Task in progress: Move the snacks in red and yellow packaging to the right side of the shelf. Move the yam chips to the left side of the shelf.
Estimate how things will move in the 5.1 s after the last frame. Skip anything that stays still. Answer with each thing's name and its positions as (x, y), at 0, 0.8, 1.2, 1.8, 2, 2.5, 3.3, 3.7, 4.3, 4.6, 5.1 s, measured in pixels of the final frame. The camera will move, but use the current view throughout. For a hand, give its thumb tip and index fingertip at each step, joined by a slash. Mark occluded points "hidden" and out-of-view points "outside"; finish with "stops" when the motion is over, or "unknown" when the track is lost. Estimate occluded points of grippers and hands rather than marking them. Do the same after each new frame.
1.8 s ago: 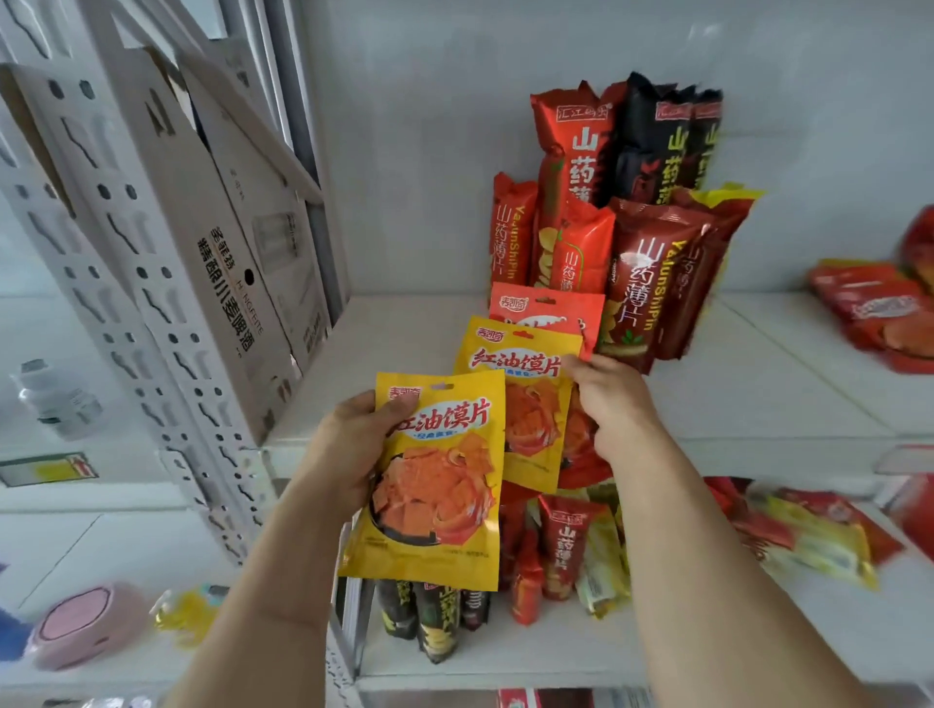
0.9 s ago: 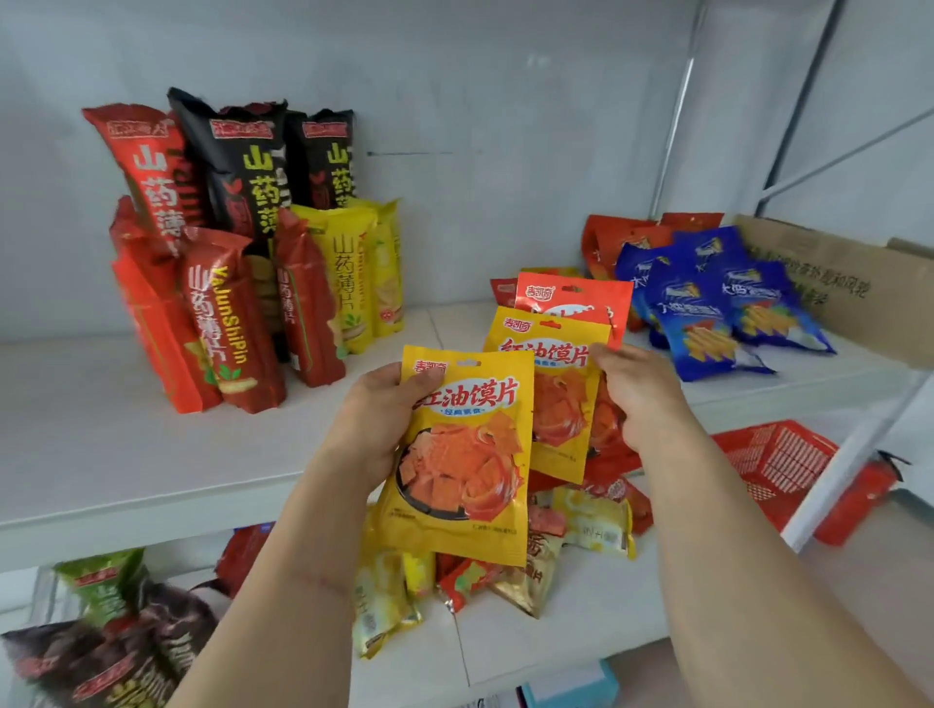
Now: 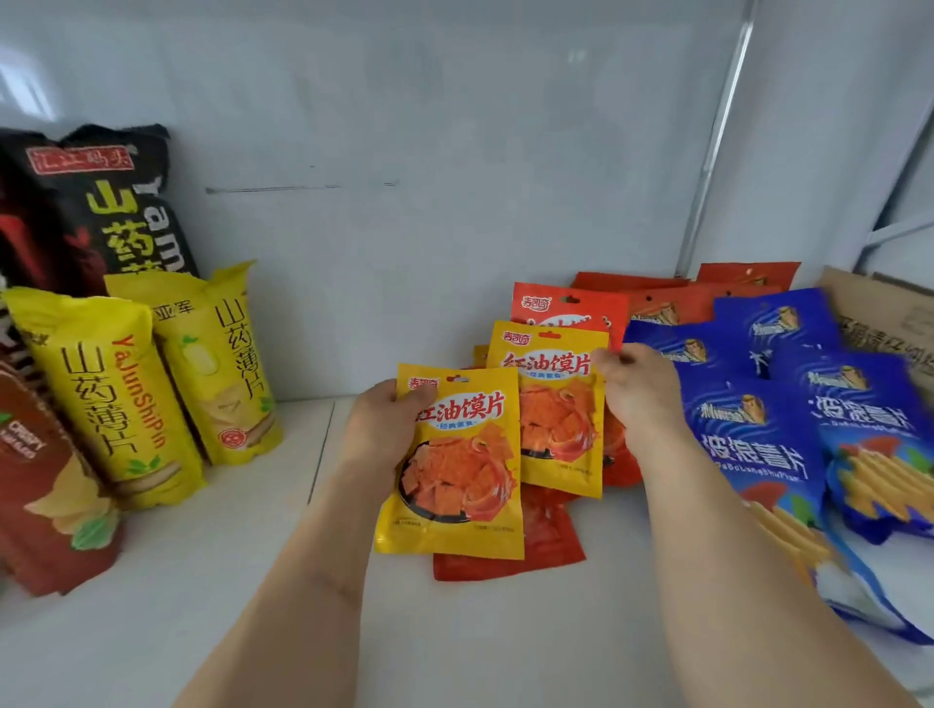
yellow flat snack packet: (455, 461) (521, 438) (521, 430) stops
yellow and red flat snack packets: (560, 397) (577, 392) (561, 354) (561, 354) (561, 354) (561, 354) (561, 354) (561, 354) (561, 354) (561, 354) hidden
left hand: (437, 382)/(442, 393) (484, 365)/(479, 377) (466, 375)/(434, 359) (397, 484)/(386, 478) (340, 509)/(331, 502) (195, 580)/(192, 575) outside outside outside outside outside
right hand: (597, 342)/(593, 357) (607, 323)/(612, 306) (589, 355)/(584, 342) (485, 452)/(486, 451) (431, 476)/(436, 475) (290, 540)/(302, 520) outside outside outside outside outside

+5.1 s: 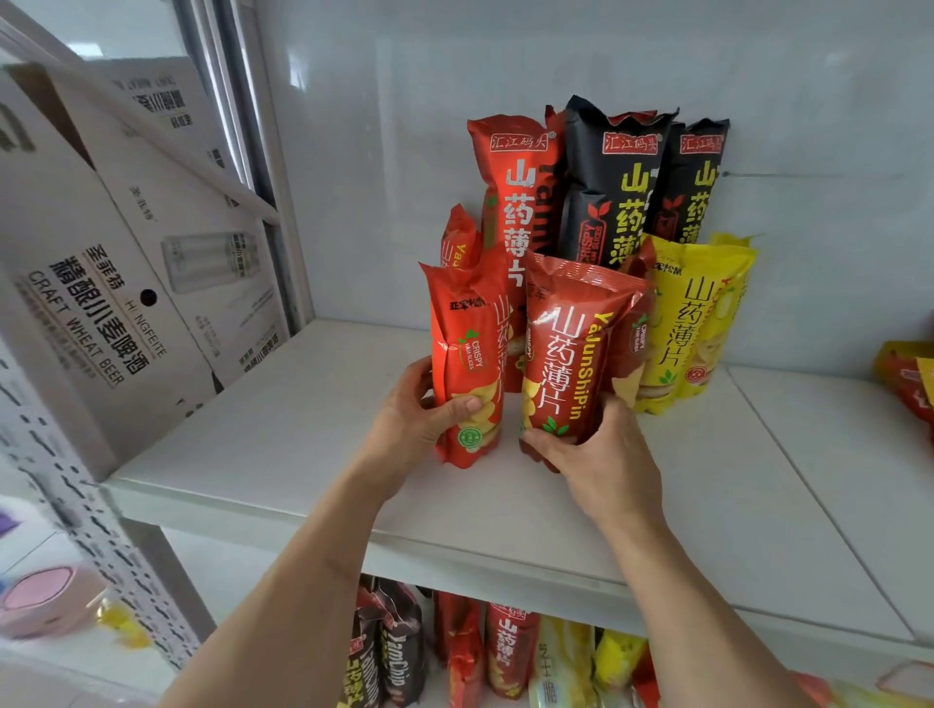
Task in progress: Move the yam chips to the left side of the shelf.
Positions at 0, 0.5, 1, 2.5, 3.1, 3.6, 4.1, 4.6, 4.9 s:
small bright red yam chip bag: (470, 361) (332, 346) (216, 337) (186, 333) stops
small dark red yam chip bag: (571, 358) (416, 344) (313, 328) stops
small dark red yam chip bag: (632, 328) (632, 328) (632, 328) (632, 328) (611, 342) (465, 363) (311, 366) (278, 360) (268, 359)
small yellow yam chip bag: (683, 324) (683, 324) (683, 324) (683, 324) (673, 322) (583, 348) (418, 337) (377, 329) (374, 327)
left hand: (481, 400)/(454, 366) (343, 391)/(331, 365) (235, 392)/(208, 351) (588, 410)/(554, 362) (633, 400)/(586, 360) (493, 416)/(454, 376) (340, 427)/(308, 387) (306, 428)/(261, 382) (297, 453)/(262, 432)
right hand: (523, 433)/(585, 394) (383, 416)/(437, 377) (298, 395)/(346, 358) (656, 369)/(660, 361) (651, 343)/(665, 337) (573, 379)/(579, 365) (416, 373)/(424, 353) (368, 374)/(397, 354) (423, 399)/(438, 379)

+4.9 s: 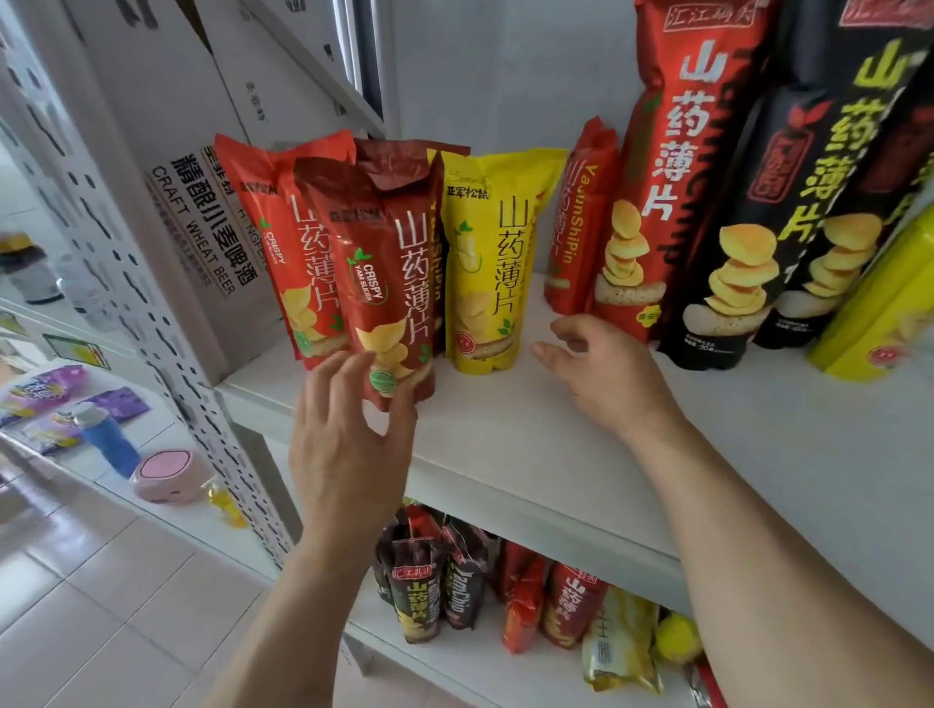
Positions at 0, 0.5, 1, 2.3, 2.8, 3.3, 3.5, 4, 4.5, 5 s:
small yellow yam chip bag: (884, 304) (884, 304) (916, 275) (711, 321) (605, 310) (580, 313) (561, 311) (560, 313) (534, 313) (506, 306)
small bright red yam chip bag: (579, 219) (579, 219) (579, 219) (579, 219) (579, 219) (587, 167) (594, 187) (599, 202) (529, 171) (477, 154)
left hand: (400, 385)/(366, 358) (733, 360)/(706, 340) (800, 280)/(784, 265) (622, 241)/(620, 238) (540, 144)/(538, 149) (592, 56)/(586, 45) (586, 131)/(607, 97) (569, 196)/(598, 157) (515, 188)/(527, 171) (515, 118)/(490, 141)
right hand: (533, 344)/(549, 324) (802, 316)/(797, 309) (903, 271)/outside (654, 338)/(741, 282) (542, 366)/(610, 310) (519, 369)/(577, 311) (503, 362)/(569, 300) (500, 362)/(568, 303) (481, 380)/(548, 301) (456, 362)/(523, 286)

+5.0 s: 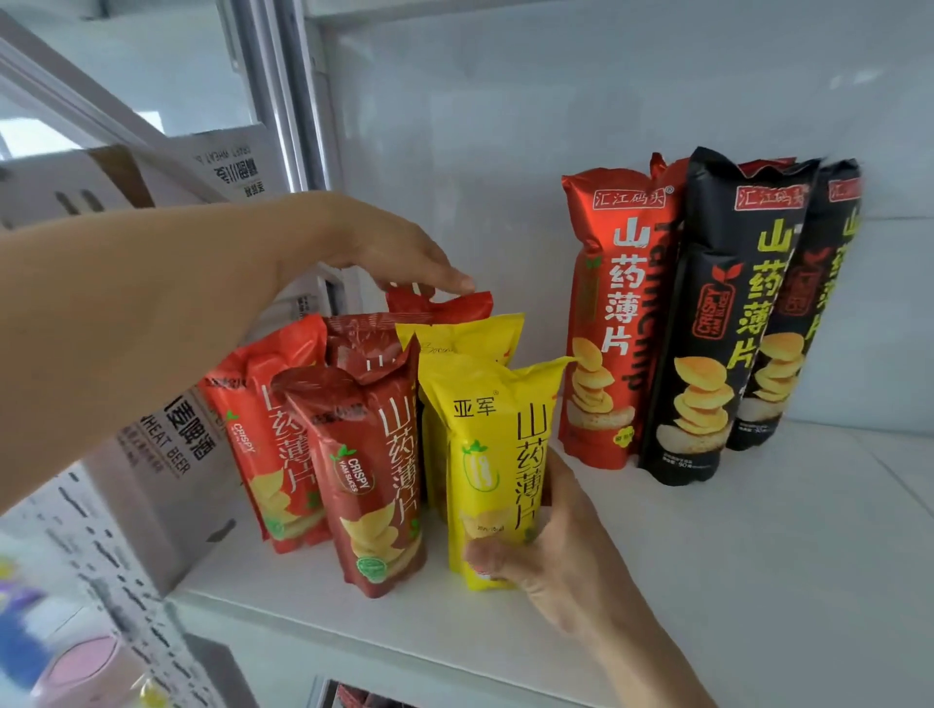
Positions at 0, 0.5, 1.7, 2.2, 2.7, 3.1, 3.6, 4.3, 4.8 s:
tall black yam chip bag: (722, 318) (722, 318) (707, 309) (704, 309) (722, 314) (774, 327) (806, 329) (879, 326) (895, 317)
tall black yam chip bag: (803, 307) (803, 307) (812, 300) (809, 299) (840, 309) (895, 315) (925, 310) outside outside
left hand: (478, 285)/(453, 297) (497, 255)/(472, 251) (754, 414)/(652, 373) (742, 427)/(670, 385) (748, 438)/(688, 388) (785, 458)/(733, 406) (829, 458)/(757, 408) (895, 451)/(805, 401) (890, 448)/(808, 406)
right hand: (457, 551)/(507, 439) (512, 472)/(539, 399) (773, 362)/(784, 339) (757, 371)/(775, 335) (772, 405)/(781, 356) (811, 408)/(843, 354) (831, 410)/(830, 356) (870, 417)/(891, 336) (893, 414)/(859, 341)

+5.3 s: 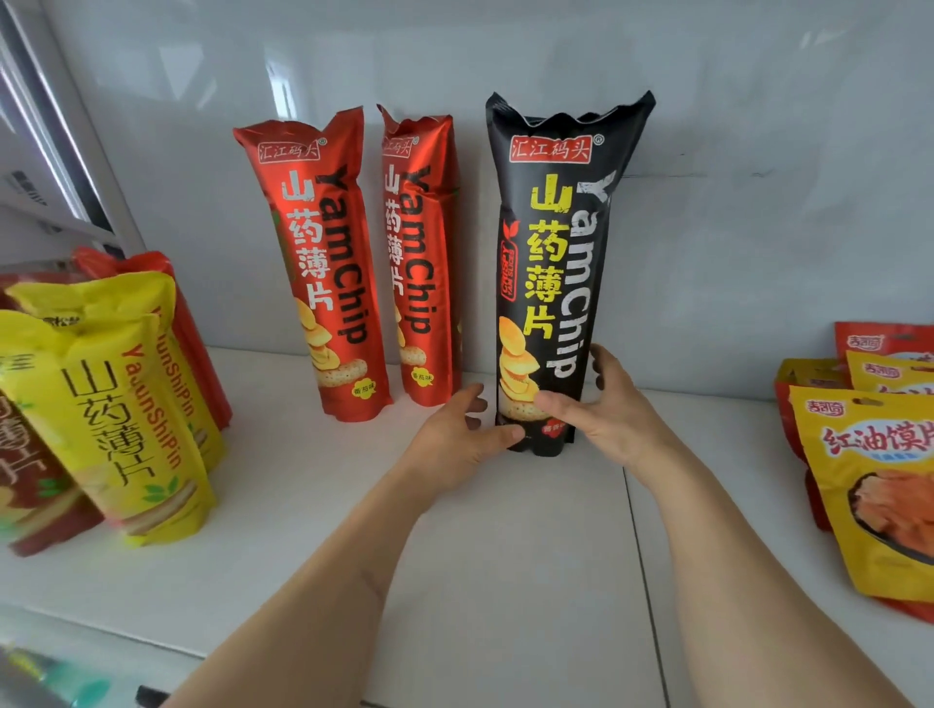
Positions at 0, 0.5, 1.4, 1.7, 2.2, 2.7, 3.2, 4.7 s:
tall red yam chip bag: (321, 266) (321, 266) (330, 264) (337, 274) (355, 280) (373, 283) (409, 277) (418, 288)
tall red yam chip bag: (422, 255) (422, 255) (433, 258) (445, 261) (447, 255) (444, 252) (376, 115) hidden
left hand: (519, 426)/(481, 382) (367, 412)/(362, 397) (375, 373)/(336, 337) (377, 394)/(347, 351) (380, 387)/(367, 352) (342, 333)/(391, 351) (373, 343)/(410, 346) (148, 552)/(161, 551)
right hand: (543, 403)/(571, 359) (423, 417)/(468, 412) (403, 285)/(443, 273) (413, 290)/(449, 277) (432, 284)/(456, 289) (351, 371)/(429, 334) (414, 363)/(439, 343) (248, 501)/(254, 479)

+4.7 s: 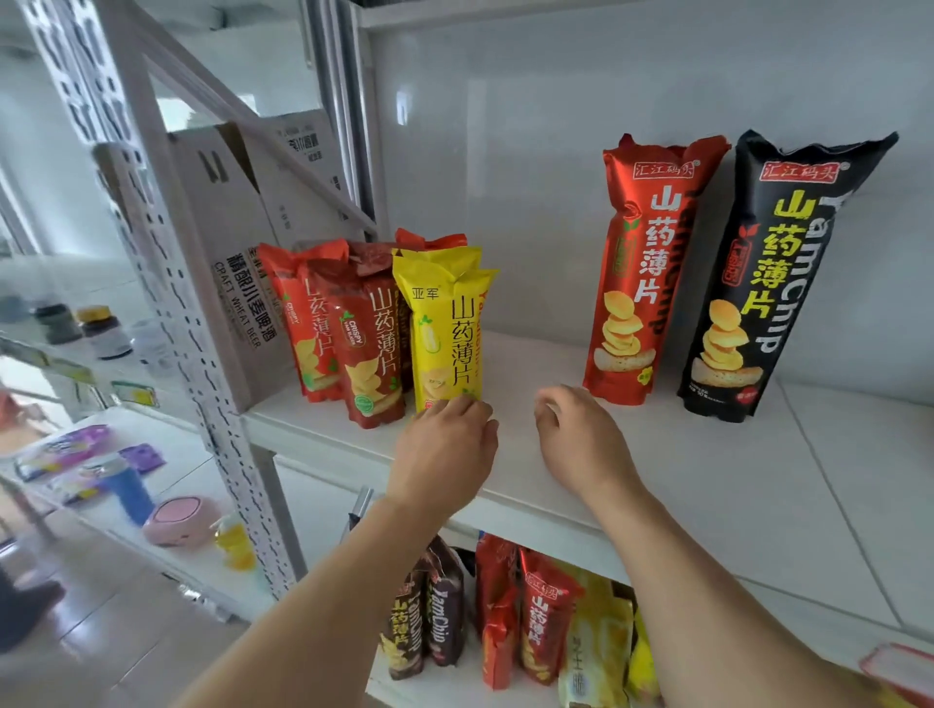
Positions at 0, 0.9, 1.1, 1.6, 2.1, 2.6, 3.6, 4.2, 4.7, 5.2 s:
small yellow yam chip bag: (441, 260) (441, 260) (440, 260) (448, 261) (490, 309) (505, 295) (541, 252) (556, 240) stops
small yellow yam chip bag: (445, 333) (445, 350) (439, 349) (446, 348) (518, 358) (525, 354) (536, 319) (550, 301) stops
left hand: (487, 424)/(479, 431) (416, 211)/(418, 201) (437, 221)/(422, 235) (450, 248)/(441, 252) (517, 251)/(510, 261) (457, 231)/(481, 254) (544, 360)/(515, 314) (553, 333)/(540, 308) (559, 323)/(546, 308) (522, 352)/(510, 343)
right hand: (544, 403)/(536, 394) (418, 399)/(487, 354) (408, 408)/(459, 364) (418, 409)/(469, 364) (481, 419)/(539, 373) (488, 416)/(549, 371) (497, 378)/(546, 356) (524, 355)/(563, 335) (533, 356)/(570, 338) (536, 383)/(551, 370)

